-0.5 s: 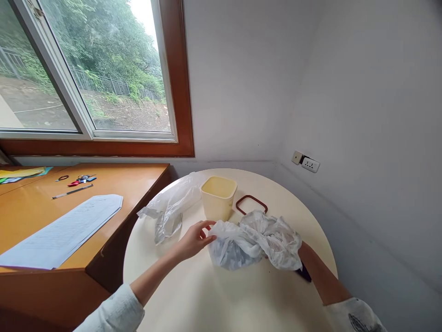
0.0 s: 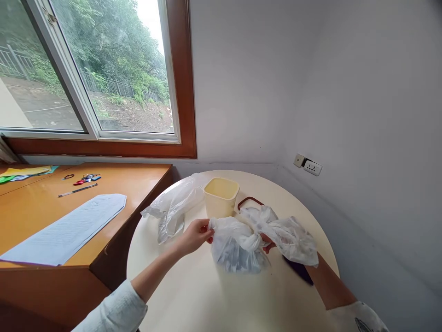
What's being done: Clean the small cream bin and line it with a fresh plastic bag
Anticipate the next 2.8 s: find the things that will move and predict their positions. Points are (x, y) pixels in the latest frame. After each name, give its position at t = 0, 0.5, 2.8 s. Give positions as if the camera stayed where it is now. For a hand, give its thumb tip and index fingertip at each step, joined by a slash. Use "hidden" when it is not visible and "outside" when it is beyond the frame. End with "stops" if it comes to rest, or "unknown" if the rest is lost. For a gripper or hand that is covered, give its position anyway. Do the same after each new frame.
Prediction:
left hand: (217, 231)/(215, 236) (219, 239)/(221, 236) (213, 241)/(213, 247)

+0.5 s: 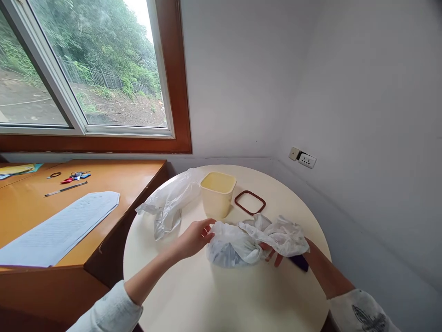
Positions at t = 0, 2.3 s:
left hand: (216, 233)/(218, 230) (210, 236)/(210, 241)
right hand: (263, 242)/(264, 248) (271, 223)/(268, 219)

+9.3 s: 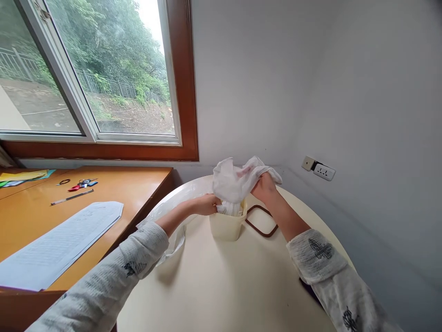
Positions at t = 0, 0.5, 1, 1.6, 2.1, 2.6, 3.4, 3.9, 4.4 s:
white plastic bag with crumpled paper: (235, 185) (243, 190) (253, 195) (258, 209) (269, 209) (261, 213) (262, 214) (268, 218) (250, 212)
small cream bin: (227, 221) (227, 221) (230, 246) (239, 273) (246, 270) stops
left hand: (212, 208)/(214, 213) (214, 204)/(222, 200) (247, 244)/(245, 238) (217, 229)/(215, 232) (240, 237)/(241, 223) (235, 204)/(238, 212) (236, 202)/(233, 210) (254, 222)/(247, 220) (234, 183)/(233, 186)

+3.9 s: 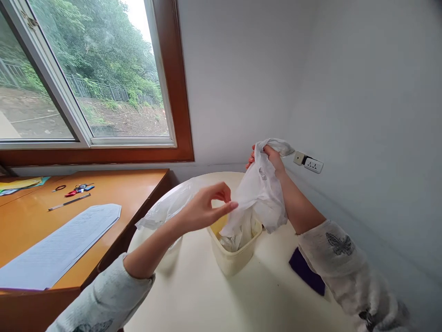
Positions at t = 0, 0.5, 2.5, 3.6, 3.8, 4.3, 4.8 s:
white plastic bag with crumpled paper: (253, 205) (236, 201) (228, 258) (232, 246) (234, 232) (233, 240) (232, 243)
left hand: (238, 208)/(234, 207) (221, 175)/(221, 179) (172, 237)/(174, 238) (206, 205)/(211, 204) (214, 192)/(216, 192) unknown

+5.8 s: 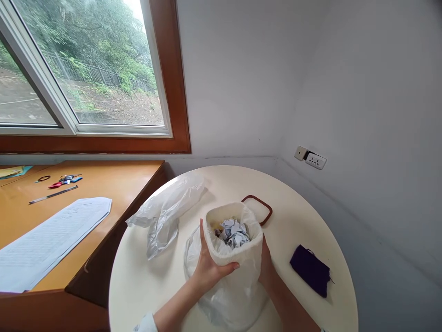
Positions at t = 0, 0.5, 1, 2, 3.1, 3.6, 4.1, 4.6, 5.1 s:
brown square bin rim: (257, 209) (257, 209) (257, 209) (257, 209) (257, 212) (257, 214) (261, 195) (241, 206) (237, 211)
left hand: (237, 263)/(201, 221) (232, 272)/(219, 230) (205, 269)/(207, 229) (226, 260)/(220, 251) (199, 223)/(198, 204) (210, 236)/(203, 213) (207, 228)/(198, 210) unknown
right hand: (256, 225)/(237, 217) (255, 235)/(243, 224) (256, 236)/(251, 228) (249, 232)/(251, 244) (259, 228)/(255, 225) (259, 231)/(254, 229) (268, 222)/(267, 217) (259, 231)/(254, 228) (258, 233)/(253, 229)

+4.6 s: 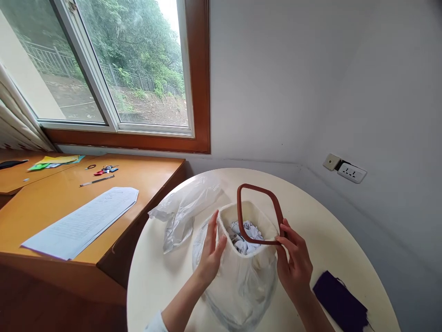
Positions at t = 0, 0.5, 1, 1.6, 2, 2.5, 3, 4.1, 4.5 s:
brown square bin rim: (260, 215) (256, 219) (247, 227) (247, 226) (246, 226) (246, 226) (251, 231) (246, 240) (242, 241)
right hand: (278, 245)/(274, 241) (277, 247)/(273, 242) (274, 248)/(268, 238) (277, 248)/(282, 223) (271, 248)/(276, 222) (273, 250)/(277, 225) (273, 252)/(277, 231) (273, 254)/(270, 243) (276, 249)/(273, 240)

